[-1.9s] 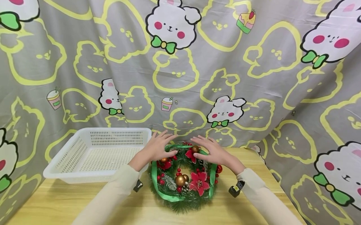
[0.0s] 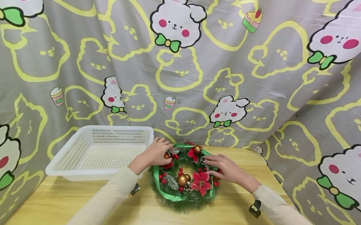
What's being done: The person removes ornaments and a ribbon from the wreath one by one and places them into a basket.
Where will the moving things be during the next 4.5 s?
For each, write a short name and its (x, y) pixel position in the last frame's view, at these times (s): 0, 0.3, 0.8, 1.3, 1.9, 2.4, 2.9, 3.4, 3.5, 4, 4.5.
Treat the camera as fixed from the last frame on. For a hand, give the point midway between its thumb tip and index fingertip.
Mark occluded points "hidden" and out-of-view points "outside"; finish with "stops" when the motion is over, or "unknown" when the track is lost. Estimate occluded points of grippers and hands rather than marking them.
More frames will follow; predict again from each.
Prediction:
right hand: (207, 169) (207, 168) (207, 169) (207, 167) (208, 170) (207, 173) (204, 178) stops

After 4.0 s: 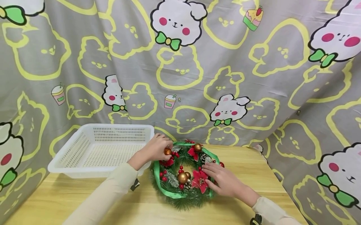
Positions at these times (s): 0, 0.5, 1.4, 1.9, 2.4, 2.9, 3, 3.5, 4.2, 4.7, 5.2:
small gold bauble: (168, 151) (168, 151) (168, 137) (158, 123) (143, 122) (135, 122) (134, 122) (135, 127) (140, 132) (142, 133) (143, 134)
left hand: (170, 154) (171, 153) (171, 138) (160, 123) (145, 123) (137, 123) (136, 123) (136, 128) (140, 134) (142, 135) (143, 136)

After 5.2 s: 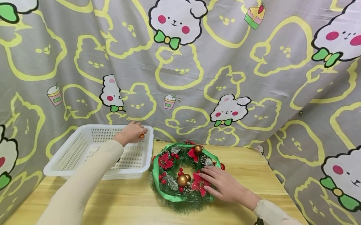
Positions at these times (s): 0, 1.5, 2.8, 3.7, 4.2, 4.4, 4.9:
small gold bauble: (142, 136) (131, 154) stops
left hand: (142, 137) (171, 128) (187, 183) (185, 183) (185, 185) (184, 184) (185, 181)

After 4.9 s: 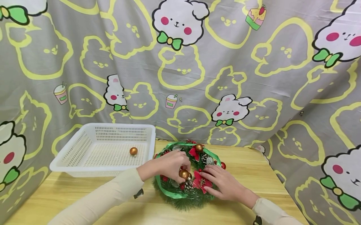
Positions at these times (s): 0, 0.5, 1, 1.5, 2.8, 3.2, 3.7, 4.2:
small gold bauble: (184, 174) (182, 165) (176, 157) (168, 147) (140, 125) (134, 126) (131, 131) (127, 134)
left hand: (186, 178) (185, 168) (179, 159) (171, 149) (141, 125) (135, 126) (131, 132) (127, 135)
right hand: (203, 182) (203, 182) (202, 181) (201, 178) stops

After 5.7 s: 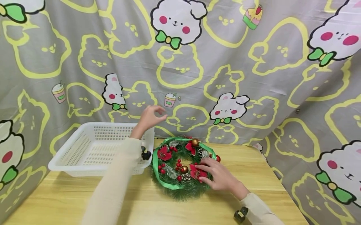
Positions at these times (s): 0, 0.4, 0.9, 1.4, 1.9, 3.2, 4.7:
small gold bauble: (195, 143) (195, 143) (195, 143) (195, 142) (194, 142) (195, 141) (191, 123)
left hand: (166, 114) (196, 131) (200, 140) (199, 142) (198, 144) (199, 143) (194, 124)

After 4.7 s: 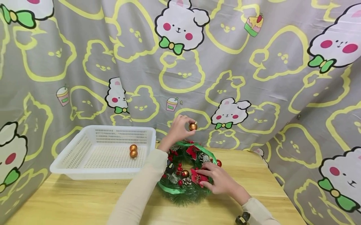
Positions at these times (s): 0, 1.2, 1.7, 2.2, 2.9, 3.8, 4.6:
small gold bauble: (193, 127) (140, 120) (125, 126) (119, 128) (121, 130) (121, 134) (121, 136)
left hand: (196, 127) (142, 121) (125, 126) (120, 128) (121, 133) (122, 136) (122, 138)

